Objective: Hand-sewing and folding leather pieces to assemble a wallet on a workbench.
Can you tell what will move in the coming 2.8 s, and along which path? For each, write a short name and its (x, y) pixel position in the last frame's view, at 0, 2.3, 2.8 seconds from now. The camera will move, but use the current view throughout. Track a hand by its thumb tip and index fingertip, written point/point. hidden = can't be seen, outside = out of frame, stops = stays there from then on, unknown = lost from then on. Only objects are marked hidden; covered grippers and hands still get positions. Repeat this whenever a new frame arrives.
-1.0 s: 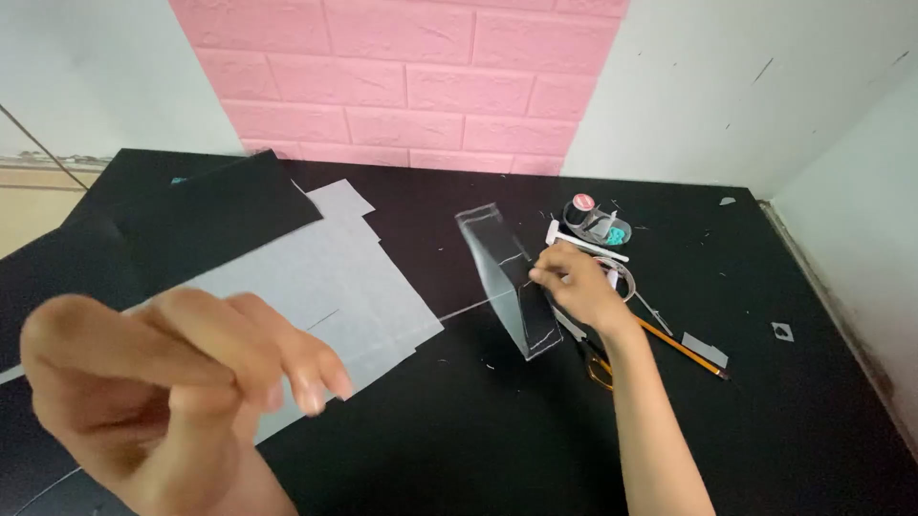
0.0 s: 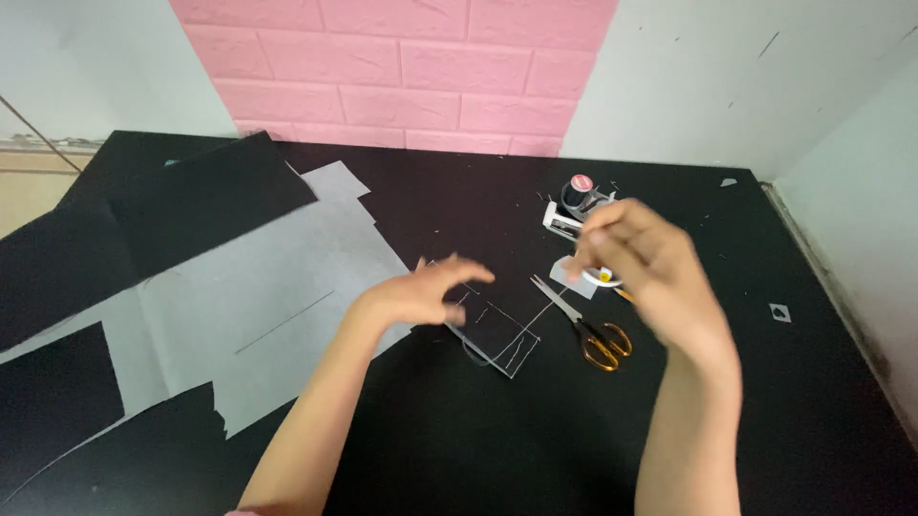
black leather wallet with white stitching: (485, 324) (509, 269) (556, 309)
left hand: (460, 322)/(487, 282) (474, 256)/(482, 256) (513, 361)/(522, 331)
right hand: (591, 241)/(571, 235) (817, 440)/(817, 467) (566, 365)/(563, 412)

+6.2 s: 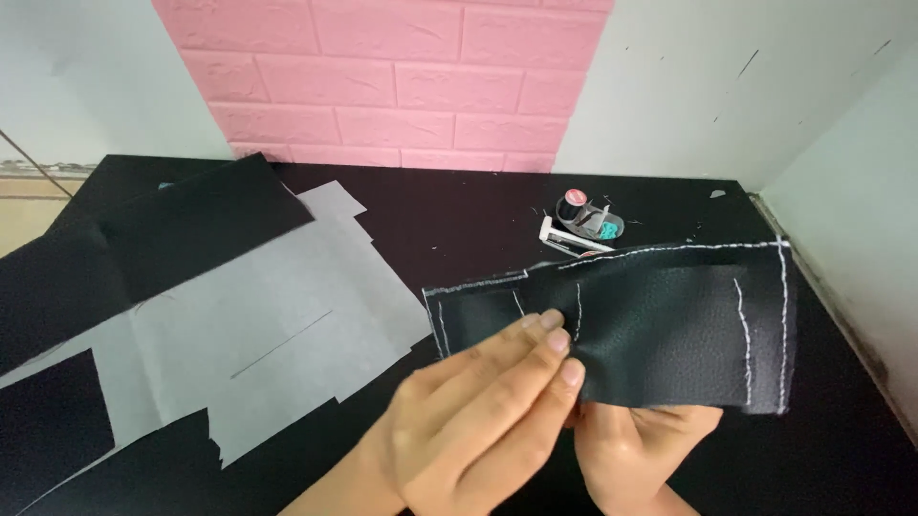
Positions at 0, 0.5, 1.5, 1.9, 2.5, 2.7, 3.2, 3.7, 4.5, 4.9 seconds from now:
black leather wallet with white stitching: (602, 330) (573, 288) (546, 303) (530, 213) (328, 131) (456, 155) (577, 216) (567, 216) (597, 256) (592, 238)
sewing needle with white thread: hidden hidden (569, 264) (562, 278) (837, 325) (745, 312) (521, 281) (523, 282) hidden hidden
left hand: (565, 383)/(572, 367) (532, 332)/(536, 311) (511, 271)/(491, 268) (511, 283)/(507, 260) (333, 195)/(330, 180) (422, 216)/(419, 194) (503, 274)/(522, 274) (502, 278)/(519, 270) (521, 293)/(550, 282) (516, 281)/(528, 250)
right hand: (590, 354)/(590, 366) (580, 316)/(570, 344) (573, 268)/(575, 279) (584, 280)/(584, 292) (857, 319)/(832, 297) (693, 325)/(675, 304) (540, 294)/(536, 285) (539, 294)/(540, 286) (579, 295)/(567, 312) (562, 283)/(560, 282)

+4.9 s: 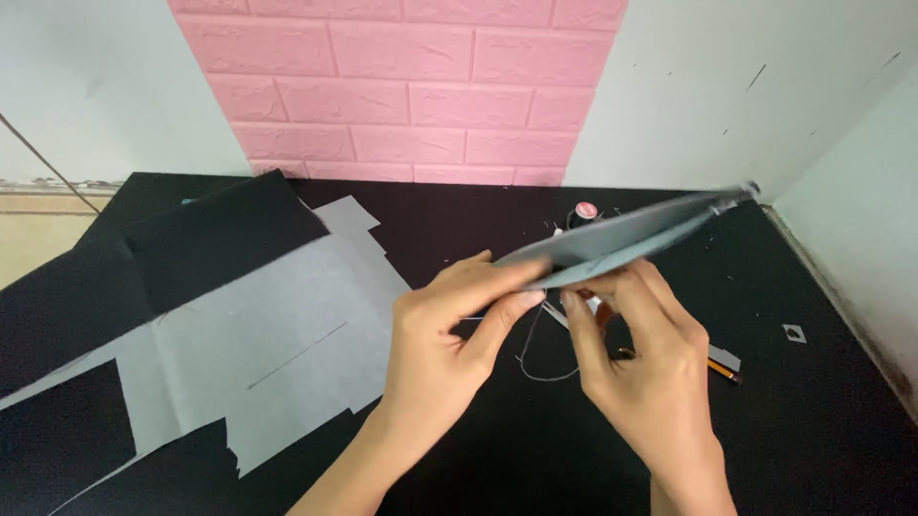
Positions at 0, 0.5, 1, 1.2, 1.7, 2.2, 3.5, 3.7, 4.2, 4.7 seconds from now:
black leather wallet with white stitching: (602, 251) (526, 272) (525, 274) (527, 273) (502, 252) (480, 248) (493, 365) (493, 365) (489, 356) (478, 234)
sewing needle with white thread: hidden (549, 292) (541, 291) (547, 291) (556, 315) hidden (503, 300) (518, 305) (700, 246) (642, 346)
left hand: (529, 292)/(540, 262) (533, 293)/(543, 279) (514, 280)/(519, 287) (513, 279)/(517, 289) (483, 283)/(481, 293) (459, 292)/(448, 307) (494, 299)/(492, 315) (513, 307)/(512, 283) (462, 339)/(499, 339) (435, 233)/(458, 213)
right hand: (573, 294)/(571, 293) (592, 278)/(566, 290) (567, 288)/(560, 294) (577, 295)/(569, 306) (560, 344)/(577, 371) (684, 244)/(663, 222) (523, 297)/(487, 297) (521, 315)/(506, 302) (715, 246)/(702, 236) (664, 362)/(644, 351)

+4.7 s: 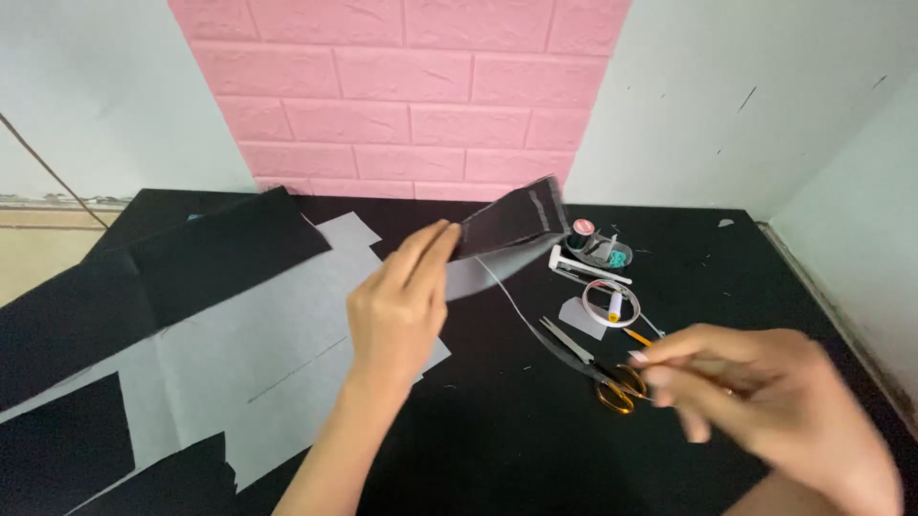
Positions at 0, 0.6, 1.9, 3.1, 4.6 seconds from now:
black leather wallet with white stitching: (473, 251) (551, 291) (523, 283) (573, 325) (599, 354)
sewing needle with white thread: (634, 361) (546, 334) hidden hidden hidden
left hand: (432, 250)/(454, 231) (518, 327)/(526, 310) (501, 338)/(505, 316) (520, 374)/(528, 360) (527, 421)/(548, 406)
right hand: (655, 377)/(636, 366) (549, 351)/(543, 342) (537, 334)/(527, 321) (558, 358)/(553, 394) (545, 386)/(528, 350)

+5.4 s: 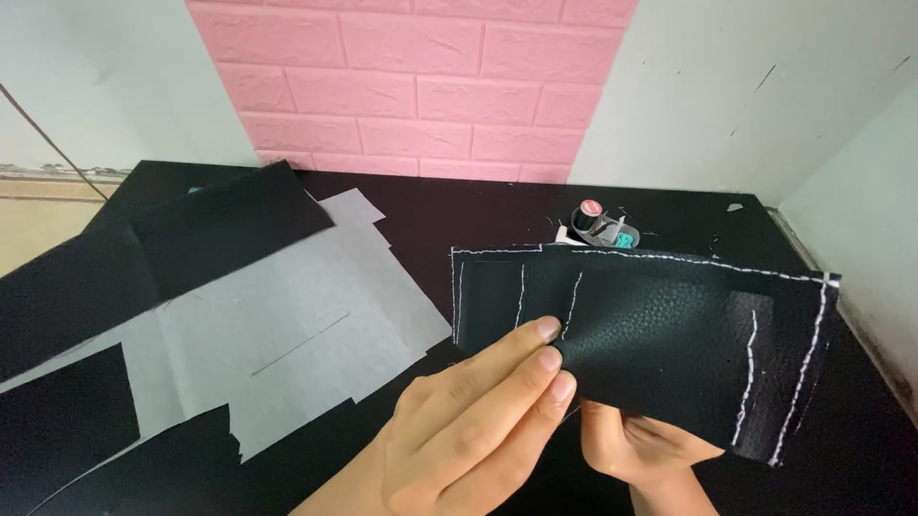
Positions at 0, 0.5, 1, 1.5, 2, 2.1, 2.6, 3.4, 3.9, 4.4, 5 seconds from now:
black leather wallet with white stitching: (620, 333) (625, 343) (628, 340) (616, 316) (549, 268) (558, 273) (543, 275) (551, 324) (480, 227) (486, 221) (566, 215)
sewing needle with white thread: hidden hidden hidden hidden (522, 255) (536, 258) (513, 236) (573, 281) (880, 312) (703, 303) (548, 294)
left hand: (552, 390)/(569, 377) (564, 395)/(575, 392) (587, 376)/(572, 373) (583, 378)/(587, 357) (513, 279)/(527, 287) (521, 286)/(538, 293) (507, 259)/(518, 267) (526, 279)/(536, 282) (482, 251)/(467, 261) (469, 240)/(475, 233) (525, 285)/(521, 289)
right hand: (604, 339)/(587, 318) (615, 336)/(604, 319) (601, 352)/(601, 338) (600, 336)/(611, 322) (533, 308)/(528, 326) (547, 306)/(541, 330) (560, 333)/(558, 304) (581, 285)/(586, 299) (896, 403)/(837, 315) (895, 370)/(844, 360) (571, 301)/(564, 299)

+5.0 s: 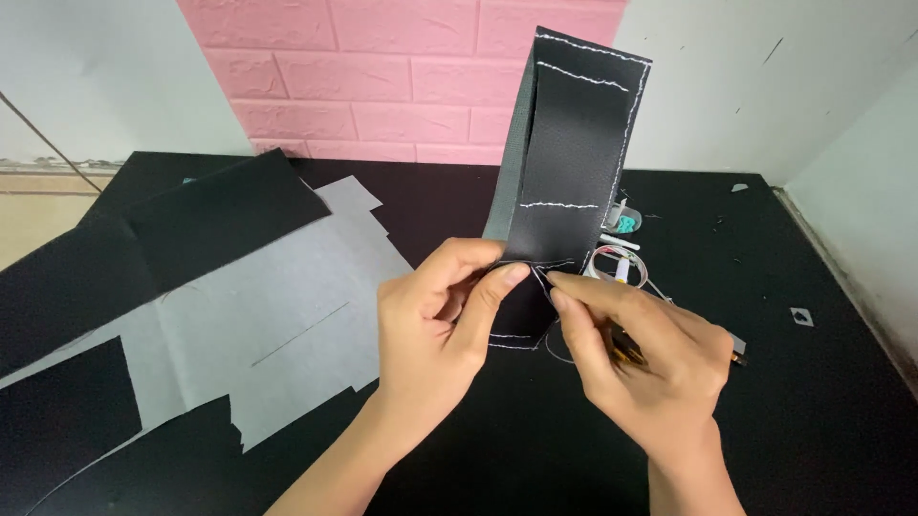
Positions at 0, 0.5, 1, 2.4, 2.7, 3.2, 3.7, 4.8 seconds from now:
black leather wallet with white stitching: (559, 198) (550, 196) (608, 224) (574, 221) (532, 203) (502, 260) (562, 266) (503, 337)
sewing needle with white thread: (542, 281) (549, 283) hidden hidden (544, 260) (346, 243) (132, 224) (580, 249)
left hand: (517, 272)/(514, 276) (526, 287)/(522, 297) (540, 302)/(548, 315) (548, 297)/(557, 295) (505, 269)/(530, 259) (478, 251)/(448, 207) (62, 198)/(15, 192) (484, 304)/(535, 283)
right hand: (566, 287)/(559, 286) (572, 289)/(567, 288) (595, 285)/(588, 296) (605, 283)/(592, 275) (573, 265)/(561, 272) (540, 263)/(538, 267) (585, 239)/(589, 260) (586, 258)/(559, 285)

